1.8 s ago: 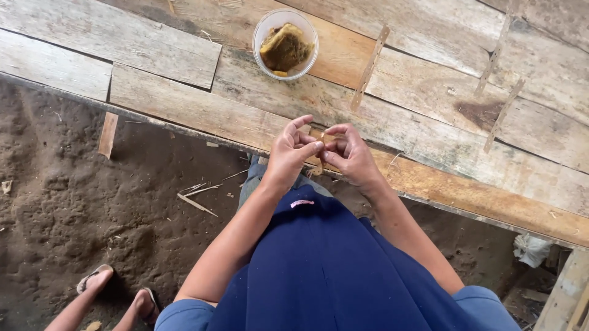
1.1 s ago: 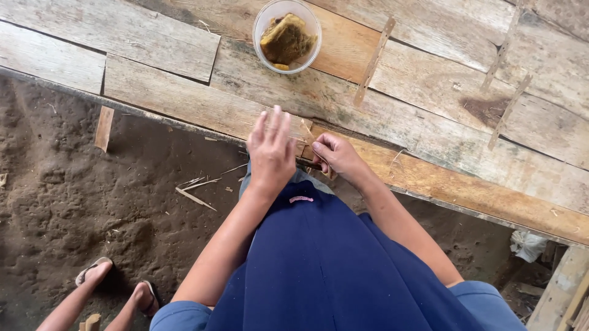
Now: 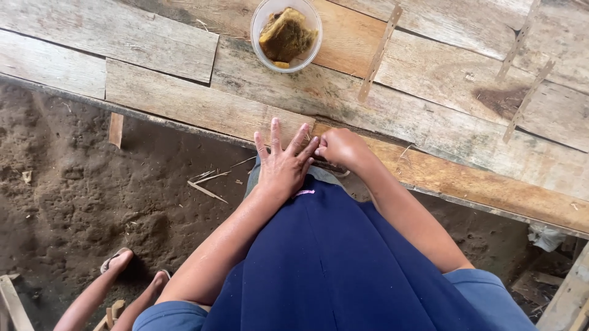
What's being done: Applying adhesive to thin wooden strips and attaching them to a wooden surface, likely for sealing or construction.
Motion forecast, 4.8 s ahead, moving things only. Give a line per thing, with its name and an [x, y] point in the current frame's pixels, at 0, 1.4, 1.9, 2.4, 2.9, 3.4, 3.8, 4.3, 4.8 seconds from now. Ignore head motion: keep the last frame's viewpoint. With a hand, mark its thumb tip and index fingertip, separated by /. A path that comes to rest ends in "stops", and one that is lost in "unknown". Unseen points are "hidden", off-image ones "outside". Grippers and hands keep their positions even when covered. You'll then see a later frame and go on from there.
perforated brown tape strip: [319, 147] [378, 170] [374, 128] [265, 82] [232, 12] outside [241, 3] [237, 2] [205, 40]
left hand: [313, 160]/[317, 141] [348, 130]/[362, 104] [378, 164]/[377, 103] [228, 106]/[249, 129] [178, 66]/[203, 66] [179, 63]/[199, 96] [185, 60]/[204, 88] [202, 58]/[209, 87] [179, 39]/[180, 77]
right hand: [322, 151]/[325, 154] [386, 161]/[384, 154] [388, 141]/[390, 109] [319, 45]/[329, 9] outside outside outside [189, 56]/[189, 31] [233, 85]/[220, 34]

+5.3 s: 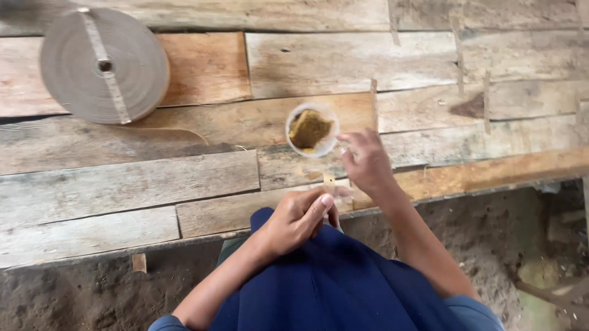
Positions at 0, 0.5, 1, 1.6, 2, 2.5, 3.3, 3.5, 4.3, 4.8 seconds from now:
perforated brown tape strip: [330, 191] [463, 170] [500, 174] [492, 162] [493, 162] [490, 176] [522, 201] [518, 210] [427, 199] [269, 169]
left hand: [330, 192]/[343, 219] [434, 218]/[430, 212] [476, 168]/[486, 149] [477, 160]/[493, 137] [479, 163]/[491, 143] [480, 164]/[487, 153] [549, 135]/[565, 116] [538, 148]/[544, 135] [424, 158]/[424, 159] [235, 130]/[239, 131]
right hand: [345, 153]/[338, 137] [480, 135]/[475, 125] [507, 154]/[500, 156] [493, 156]/[489, 160] [495, 156]/[492, 160] [492, 161]/[488, 168] [546, 178]/[532, 185] [543, 188]/[528, 194] [423, 176]/[417, 176] [285, 187]/[288, 196]

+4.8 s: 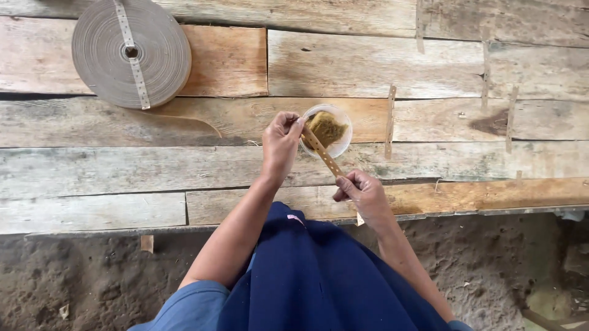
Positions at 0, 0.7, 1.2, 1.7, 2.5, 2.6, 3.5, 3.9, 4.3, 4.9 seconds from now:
perforated brown tape strip: [327, 159] [289, 172] [280, 173] [280, 175] [283, 182] [284, 183] [290, 195] [290, 199] [281, 198] [334, 198]
left hand: [301, 120]/[305, 121] [281, 133]/[279, 131] [280, 132]/[276, 128] [272, 117]/[268, 112] [288, 155]/[291, 133] [291, 164]/[292, 132] [295, 183]/[298, 149] [294, 191]/[298, 147] [288, 190]/[299, 142] [300, 153]/[300, 124]
right hand: [338, 178]/[339, 186] [294, 201]/[293, 207] [279, 200]/[277, 206] [278, 200]/[276, 207] [281, 199]/[280, 207] [282, 199]/[281, 206] [288, 196]/[285, 205] [290, 194]/[284, 204] [280, 194]/[275, 194] [344, 183]/[335, 176]

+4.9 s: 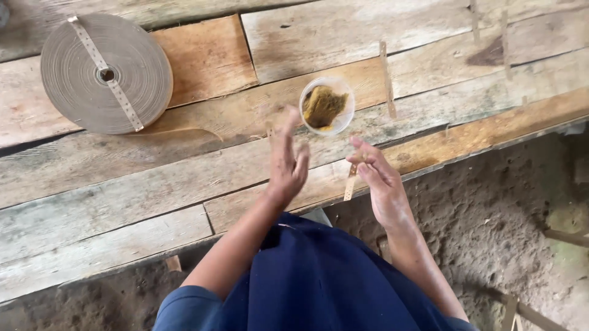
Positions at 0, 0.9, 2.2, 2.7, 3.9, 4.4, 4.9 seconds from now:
perforated brown tape strip: [352, 179] [310, 106] [298, 181] [267, 169] [212, 208] [217, 210] [241, 211]
left hand: [304, 144]/[297, 114] [297, 147]/[304, 159] [291, 206]/[301, 197] [277, 233]/[272, 209] [197, 225]/[180, 214] [204, 225]/[188, 208] [212, 220]/[198, 198]
right hand: [358, 162]/[347, 157] [374, 27]/outside [292, 140]/[273, 126] [235, 148]/[234, 135] [199, 208]/[206, 207] [204, 205]/[214, 203] [220, 169]/[223, 179]

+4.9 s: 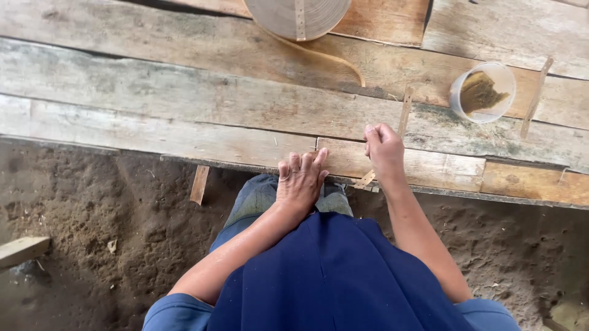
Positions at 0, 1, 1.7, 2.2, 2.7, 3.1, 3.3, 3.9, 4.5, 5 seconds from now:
perforated brown tape strip: [367, 177] [326, 158] [336, 174] [341, 172] [341, 173] [353, 172] [360, 172] [379, 190] [425, 206] [513, 213]
left hand: [327, 174]/[323, 148] [310, 151]/[307, 140] [323, 175]/[320, 151] [322, 176]/[325, 155] [320, 175]/[323, 154] [318, 174]/[322, 153] [319, 174]/[320, 154] [384, 115]/[397, 84] [386, 151]/[402, 125] [454, 221]/[457, 216]
right hand: [369, 127]/[364, 138] [329, 159]/[332, 162] [332, 163]/[332, 166] [334, 167]/[337, 172] [335, 162]/[339, 165] [344, 160]/[349, 163] [352, 160]/[355, 162] [397, 175]/[394, 180] [453, 208]/[447, 211] outside

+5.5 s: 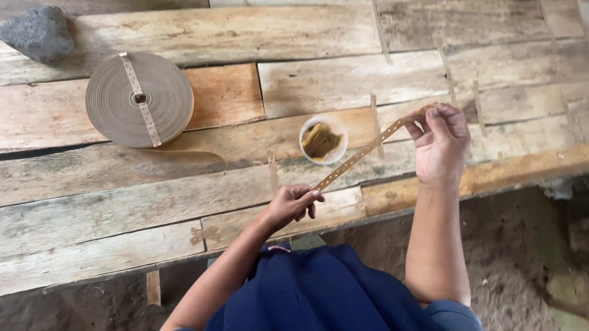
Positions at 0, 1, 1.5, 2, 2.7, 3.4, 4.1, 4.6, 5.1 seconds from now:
perforated brown tape strip: [364, 152] [325, 118] [311, 137] [305, 167] [308, 150] [292, 84] [257, 87] [281, 61] [278, 69]
clear plastic cup with sponge: [323, 139] [323, 139] [310, 148] [329, 127] hidden hidden [344, 143] stops
left hand: [316, 193]/[321, 201] [297, 166]/[302, 180] [295, 173]/[301, 188] [289, 201]/[291, 225] [307, 185]/[312, 168] [261, 107]/[285, 124] [263, 32]/[274, 25] [225, 13]/outside [234, 23]/[227, 4]
right hand: [433, 112]/[439, 112] [320, 178]/[295, 157] [320, 171]/[299, 151] [332, 149]/[318, 123] [297, 89]/[295, 67] [298, 87]/[300, 58] [260, 33]/[267, 19] outside outside

